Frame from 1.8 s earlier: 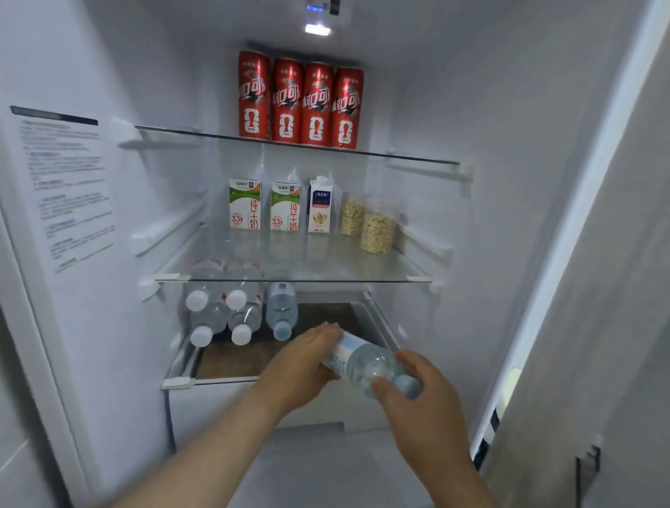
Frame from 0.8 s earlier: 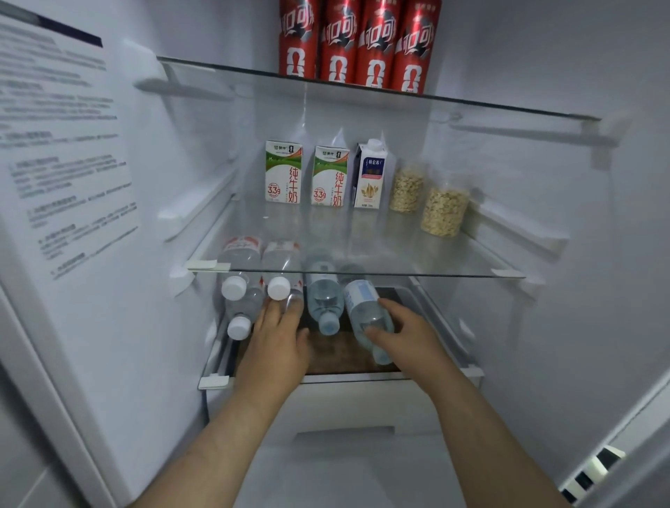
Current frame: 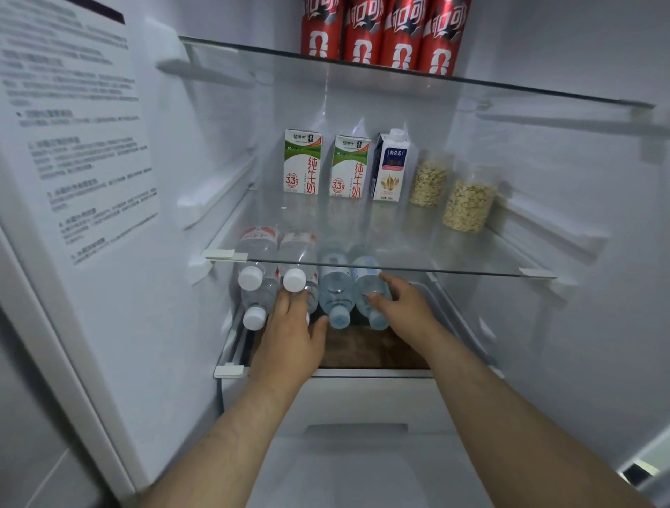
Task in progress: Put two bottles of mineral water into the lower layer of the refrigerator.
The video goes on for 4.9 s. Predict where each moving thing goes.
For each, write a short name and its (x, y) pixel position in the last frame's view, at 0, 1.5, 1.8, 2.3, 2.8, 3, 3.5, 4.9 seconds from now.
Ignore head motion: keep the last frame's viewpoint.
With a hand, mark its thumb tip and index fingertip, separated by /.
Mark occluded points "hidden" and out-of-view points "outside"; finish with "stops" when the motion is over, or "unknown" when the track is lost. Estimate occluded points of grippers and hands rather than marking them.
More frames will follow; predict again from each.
pale blue water bottle with blue cap: (370, 287) (381, 295) (381, 295) (381, 295) (381, 295) (381, 295) hidden hidden
left hand: (328, 312)/(311, 277) (325, 402)/(319, 358) (321, 477)/(304, 405) outside/(426, 482) outside outside unknown
right hand: (369, 292)/(378, 272) (418, 399)/(412, 364) (443, 468)/(429, 412) outside unknown

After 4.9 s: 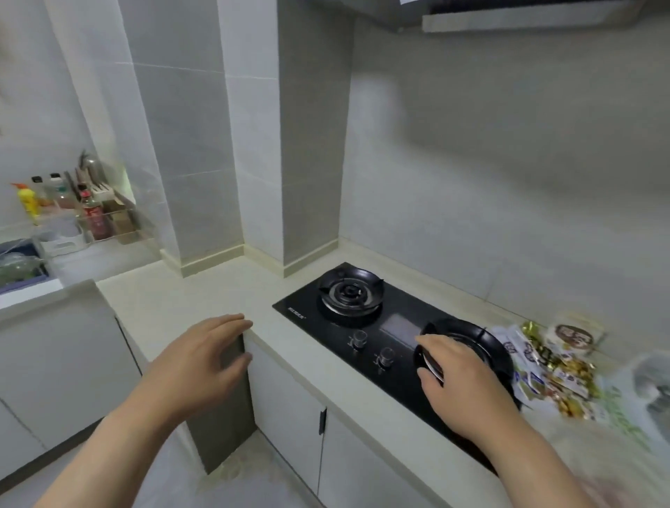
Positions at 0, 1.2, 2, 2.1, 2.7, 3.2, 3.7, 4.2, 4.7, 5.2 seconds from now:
clear water bottle with white cap and white label: hidden (666, 405) (666, 405) (666, 405) (666, 405) (667, 405) (661, 412) (656, 412) outside outside
left hand: (250, 349)/(252, 312) (578, 414)/(588, 386) outside outside outside outside outside outside outside outside
right hand: (420, 369)/(413, 336) outside outside outside outside outside outside outside outside outside

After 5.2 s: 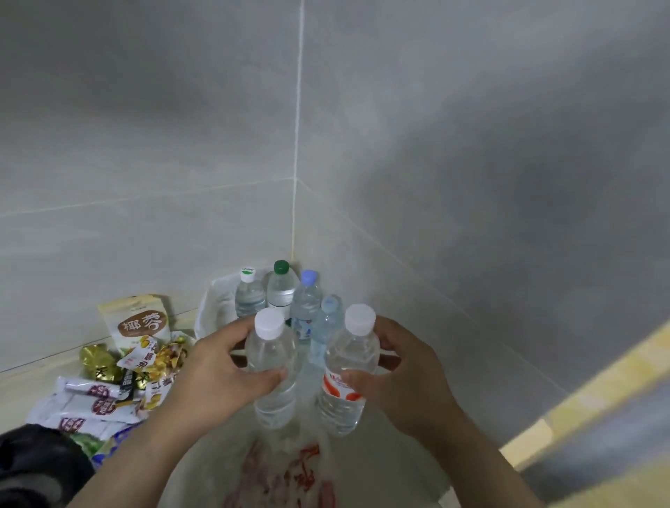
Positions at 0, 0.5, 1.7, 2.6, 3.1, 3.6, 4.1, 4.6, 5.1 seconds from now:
clear water bottle with red and white label: (347, 375) outside hidden hidden hidden hidden hidden hidden hidden
clear water bottle with white cap and white label: (272, 370) (402, 474) hidden hidden hidden hidden hidden hidden hidden
left hand: (282, 375)/(279, 322) (425, 495)/(461, 452) unknown
right hand: (343, 379)/(352, 332) outside/(554, 475) unknown

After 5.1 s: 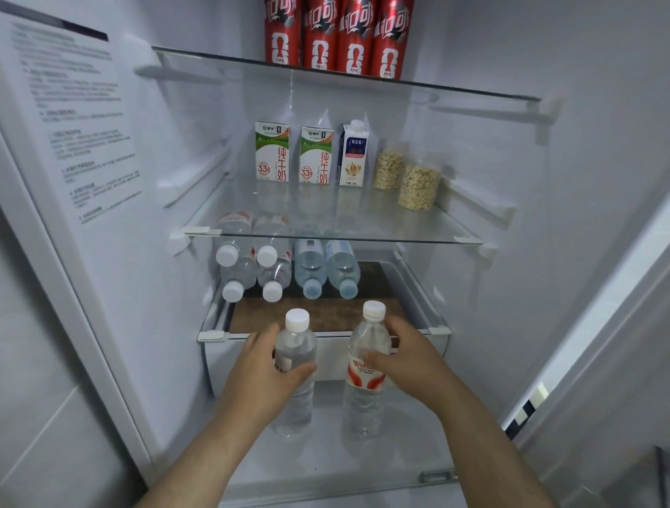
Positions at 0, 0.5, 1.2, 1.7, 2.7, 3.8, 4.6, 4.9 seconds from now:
clear water bottle with red and white label: (366, 372) (373, 375) (459, 325) (428, 328) (381, 288) (370, 270) stops
clear water bottle with white cap and white label: (294, 374) (296, 353) (296, 353) (296, 353) (294, 370) (291, 371) (314, 375) (354, 368)
left hand: (316, 363)/(293, 327) (334, 395)/(325, 360) (460, 358)/(459, 303) (424, 329)/(426, 305) (303, 324)/(311, 308) (302, 335)/(306, 305) (329, 411)/(322, 367) (362, 397)/(356, 344)
right hand: (359, 350)/(368, 323) (367, 337)/(377, 320) (478, 306)/(482, 279) (442, 328)/(443, 318) (377, 329)/(389, 283) (359, 297)/(373, 257) (318, 350)/(322, 333) (364, 363)/(375, 344)

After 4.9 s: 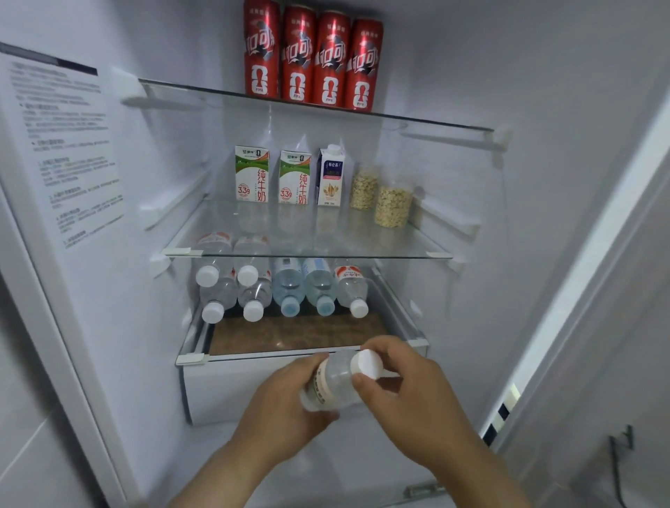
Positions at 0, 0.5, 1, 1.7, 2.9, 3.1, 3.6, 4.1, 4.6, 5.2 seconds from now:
clear water bottle with white cap and white label: (337, 381) (444, 350) (414, 336) (388, 305) (375, 280) (377, 285) (382, 289) stops
left hand: (345, 411)/(338, 359) (436, 367)/(437, 323) (377, 347)/(379, 327) (321, 352)/(321, 347) (321, 347)/(319, 346) (320, 349)/(319, 346) (305, 387)/(303, 364) outside/(284, 463) outside/(377, 470) outside
right hand: (347, 375)/(356, 357) (439, 356)/(469, 342) (421, 355)/(446, 338) (393, 332)/(397, 321) (374, 294)/(382, 281) (380, 321)/(385, 305) (373, 385)/(371, 352) (401, 481)/(388, 422) outside/(470, 493) outside

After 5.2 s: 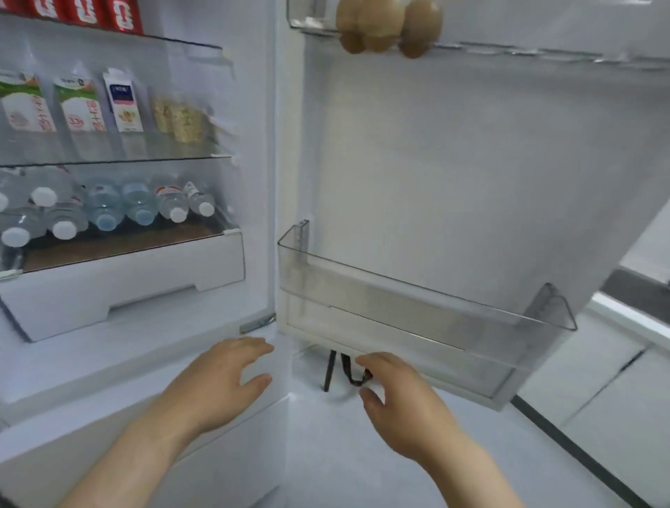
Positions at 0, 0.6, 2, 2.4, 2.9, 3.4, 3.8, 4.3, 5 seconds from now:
left hand: (271, 368)/(276, 333) (525, 463)/(523, 427) unknown
right hand: (363, 383)/(353, 352) outside/(628, 460) unknown

